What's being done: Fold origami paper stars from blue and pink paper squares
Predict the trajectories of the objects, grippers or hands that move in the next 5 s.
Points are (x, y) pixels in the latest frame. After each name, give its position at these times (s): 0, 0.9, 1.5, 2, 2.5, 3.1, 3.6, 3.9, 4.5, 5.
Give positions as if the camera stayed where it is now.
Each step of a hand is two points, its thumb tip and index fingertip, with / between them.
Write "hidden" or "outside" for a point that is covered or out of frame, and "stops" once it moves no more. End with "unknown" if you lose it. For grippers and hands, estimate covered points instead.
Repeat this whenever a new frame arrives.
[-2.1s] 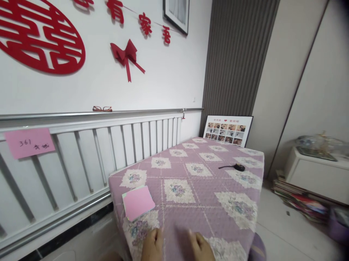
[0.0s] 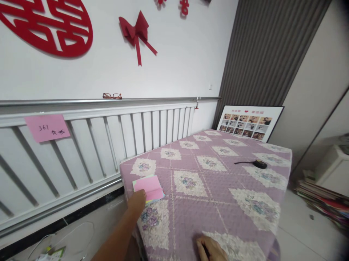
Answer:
pink paper square: (150, 188) (150, 191) (191, 254) (193, 256) (193, 250) (191, 246) (191, 245) (191, 246) (191, 245) (194, 249)
left hand: (144, 194)/(144, 197) (142, 191)/(143, 193) outside outside (175, 252)/(171, 258) outside/(202, 257) outside/(198, 255) outside/(198, 255) outside/(200, 258) outside

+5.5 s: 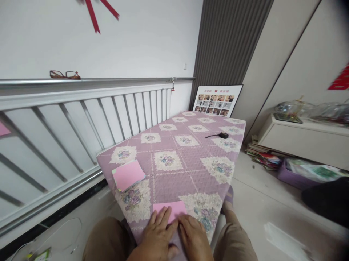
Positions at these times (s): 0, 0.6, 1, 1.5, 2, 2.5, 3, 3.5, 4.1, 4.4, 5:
pink paper square: (170, 212) (168, 213) (170, 213) (168, 213) (169, 212) (170, 211) (168, 214) (164, 221) (168, 223) (173, 234) (174, 234)
left hand: (173, 250)/(178, 219) (149, 239)/(160, 224) (148, 237)/(158, 225) (148, 237)/(158, 224) (149, 230)/(154, 219) (159, 223)/(160, 223) (158, 226)/(161, 226) (152, 235)/(157, 236) (162, 248)/(165, 244) (155, 249)/(163, 233) (160, 247)/(167, 245)
right hand: (183, 224)/(177, 218) (171, 217)/(176, 212) (184, 218)/(189, 219) (176, 218)/(174, 221) (172, 221)/(167, 221) (170, 223)/(167, 224) (168, 223)/(166, 227) (186, 221)/(183, 224) (176, 237)/(169, 240) (186, 242)/(179, 242) (186, 244)/(182, 244)

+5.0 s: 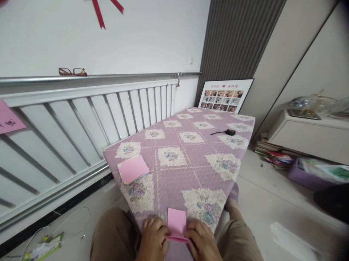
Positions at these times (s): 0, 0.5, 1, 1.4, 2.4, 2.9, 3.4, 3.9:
left hand: (163, 237)/(170, 235) (166, 224)/(167, 230) (167, 222)/(165, 229) (167, 222)/(165, 228) (168, 220)/(166, 225) (170, 224)/(169, 224) (180, 236)/(183, 232) (179, 237)/(185, 233)
right hand: (189, 236)/(184, 235) (185, 227)/(186, 232) (184, 225)/(188, 232) (184, 225)/(188, 232) (184, 223)/(187, 231) (185, 223)/(187, 232) (187, 223)/(188, 226) (186, 212)/(189, 216)

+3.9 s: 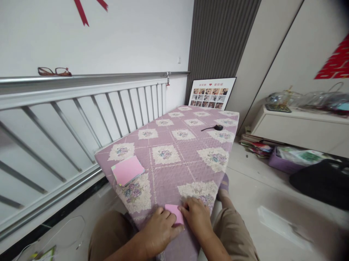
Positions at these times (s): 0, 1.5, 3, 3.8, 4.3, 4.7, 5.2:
pink paper square: (174, 215) (174, 217) (177, 224) (180, 220) (169, 220) (171, 214) (173, 211)
left hand: (177, 230)/(182, 225) (165, 231)/(168, 228) (168, 232)/(173, 227) (169, 229)/(175, 224) (160, 226)/(165, 225) (161, 216)/(164, 218) (157, 218)/(164, 215)
right hand: (183, 206)/(185, 209) (185, 225)/(188, 219) (186, 231)/(182, 233) (185, 233)/(178, 227) (178, 229)/(169, 220) (180, 223)/(171, 215) (174, 222)/(169, 218)

